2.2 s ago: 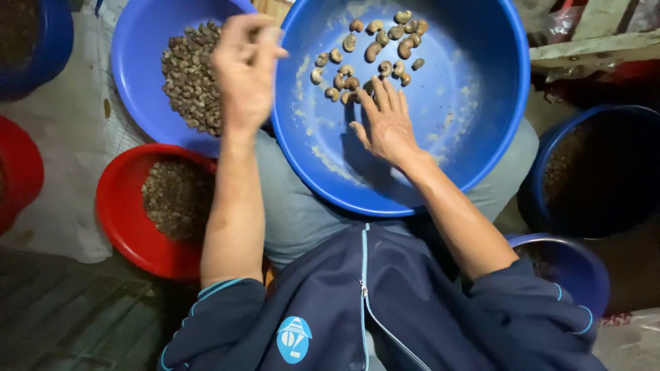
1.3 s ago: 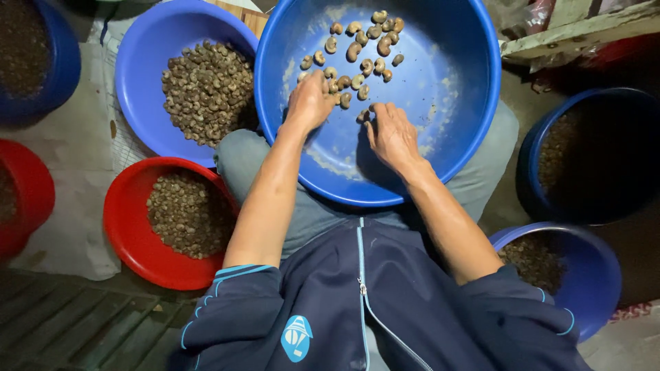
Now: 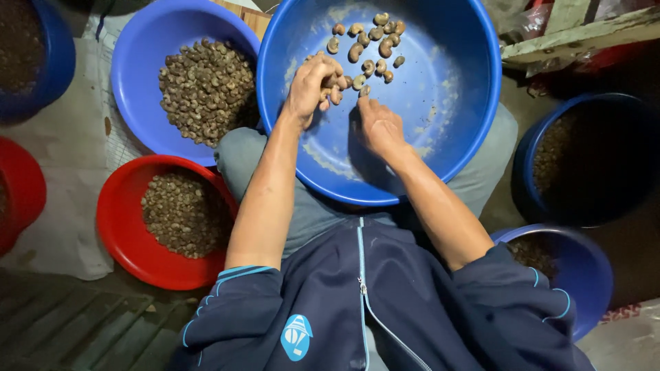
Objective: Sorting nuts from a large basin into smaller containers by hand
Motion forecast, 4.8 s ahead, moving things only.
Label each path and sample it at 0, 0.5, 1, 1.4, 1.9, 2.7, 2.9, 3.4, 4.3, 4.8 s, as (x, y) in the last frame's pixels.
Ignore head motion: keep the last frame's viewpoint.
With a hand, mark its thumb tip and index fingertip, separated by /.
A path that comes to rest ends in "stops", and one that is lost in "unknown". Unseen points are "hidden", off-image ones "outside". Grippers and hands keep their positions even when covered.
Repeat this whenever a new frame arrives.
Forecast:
handful of cashew nuts: (330, 91) hidden hidden hidden (310, 69) (308, 70) (307, 70) (305, 71) (316, 83) (324, 74)
left hand: (330, 68)/(338, 72) (335, 99)/(334, 93) (334, 102)/(335, 88) (339, 104)/(333, 84) (310, 42)/(311, 49) (309, 93)/(309, 84) (335, 82)/(334, 87) (295, 42)/(310, 43) (315, 58)/(322, 62) (323, 64)/(329, 63)
right hand: (360, 120)/(364, 89) (387, 72)/(390, 81) (360, 104)/(371, 98) (360, 102)/(370, 100) (381, 71)/(375, 89) (376, 83)/(371, 92) (368, 87)/(365, 90) (335, 93)/(336, 81) (329, 126)/(339, 115) (344, 100)/(352, 105)

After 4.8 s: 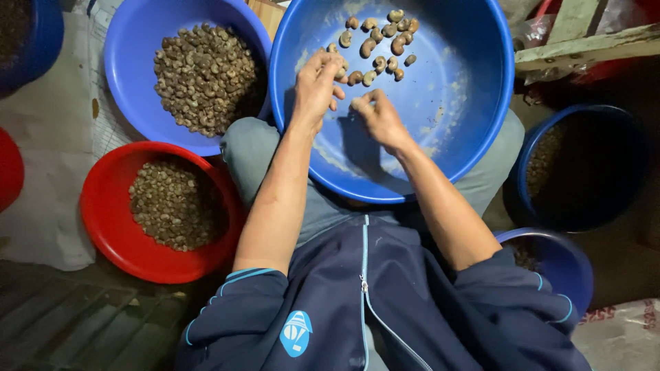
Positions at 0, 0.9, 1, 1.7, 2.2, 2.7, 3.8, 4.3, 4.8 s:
handful of cashew nuts: (337, 74) (349, 100) (339, 99) hidden hidden hidden hidden hidden hidden
left hand: (338, 64)/(343, 63) (340, 67)/(355, 75) (335, 66)/(347, 73) (254, 36)/(250, 28) (323, 65)/(331, 48) (329, 42)/(337, 45) (333, 33)/(340, 26) (361, 71)/(353, 80) (359, 83)/(346, 78)
right hand: (354, 101)/(360, 107) (352, 96)/(358, 71) (365, 89)/(371, 68) (382, 130)/(386, 119) (385, 133)/(386, 123) (383, 136)/(387, 127) (351, 102)/(352, 95) (378, 87)/(384, 79) (380, 95)/(388, 92)

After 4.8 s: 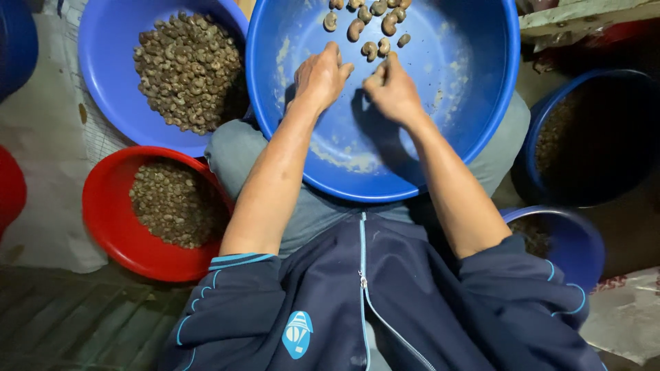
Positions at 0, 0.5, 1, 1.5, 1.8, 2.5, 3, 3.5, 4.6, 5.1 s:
handful of cashew nuts: hidden hidden hidden hidden hidden (424, 65) (408, 65) (333, 87) hidden hidden
left hand: (349, 68)/(334, 64) (351, 84)/(342, 68) (355, 38)/(349, 50) (348, 39)/(351, 46) (357, 49)/(351, 54) (356, 79)/(356, 53) (361, 46)/(364, 46) (320, 53)/(340, 52) (151, 72)/(146, 57) (325, 27)/(329, 10)
right hand: (371, 80)/(380, 76) (401, 52)/(401, 55) (399, 58)/(391, 67) (390, 41)/(397, 44) (369, 65)/(384, 57) (432, 29)/(426, 51) (429, 38)/(410, 48) (347, 78)/(331, 60) (375, 93)/(370, 89) (375, 102)/(372, 98)

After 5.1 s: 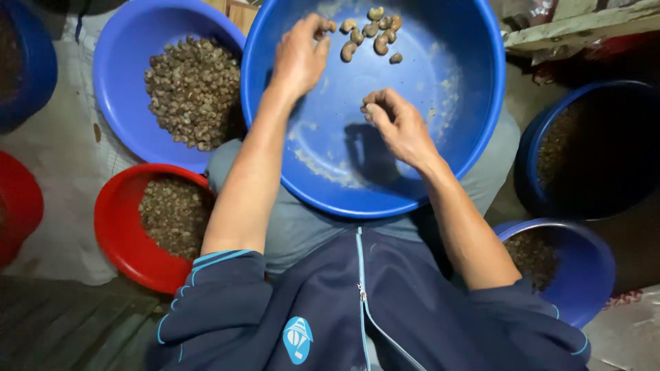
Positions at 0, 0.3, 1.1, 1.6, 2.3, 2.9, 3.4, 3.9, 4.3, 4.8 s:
handful of cashew nuts: hidden hidden hidden hidden (388, 43) (406, 49) (421, 53) hidden hidden hidden
left hand: (323, 44)/(326, 28) (329, 53)/(329, 29) (327, 50)/(329, 30) (323, 26)/(327, 27) (348, 57)/(351, 41) (355, 95)/(346, 78) (361, 54)/(355, 68) (352, 40)/(358, 51) (339, 35)/(365, 65) (332, 47)/(347, 62)
right hand: (371, 111)/(368, 108) (364, 96)/(365, 86) (346, 75)/(351, 60) (357, 32)/(363, 31) (407, 20)/(390, 20) (369, 55)/(382, 36) (448, 23)/(418, 30) (388, 65)/(405, 53) (346, 66)/(356, 69) (351, 67)/(345, 53)

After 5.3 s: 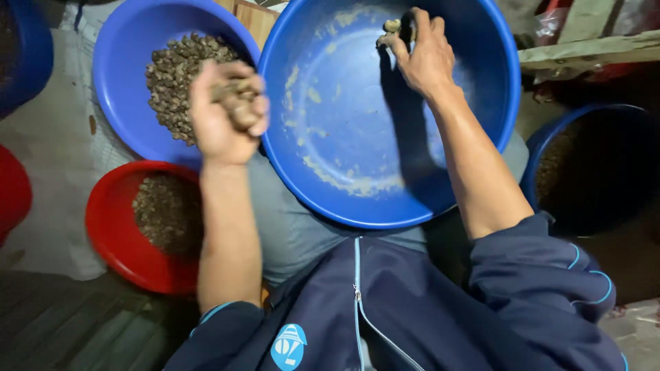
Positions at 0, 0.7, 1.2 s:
left hand: (209, 64)/(242, 70) (206, 66)/(203, 55) (346, 93)/(354, 85)
right hand: (387, 37)/(412, 12) (382, 84)/(381, 87) (408, 93)/(407, 98)

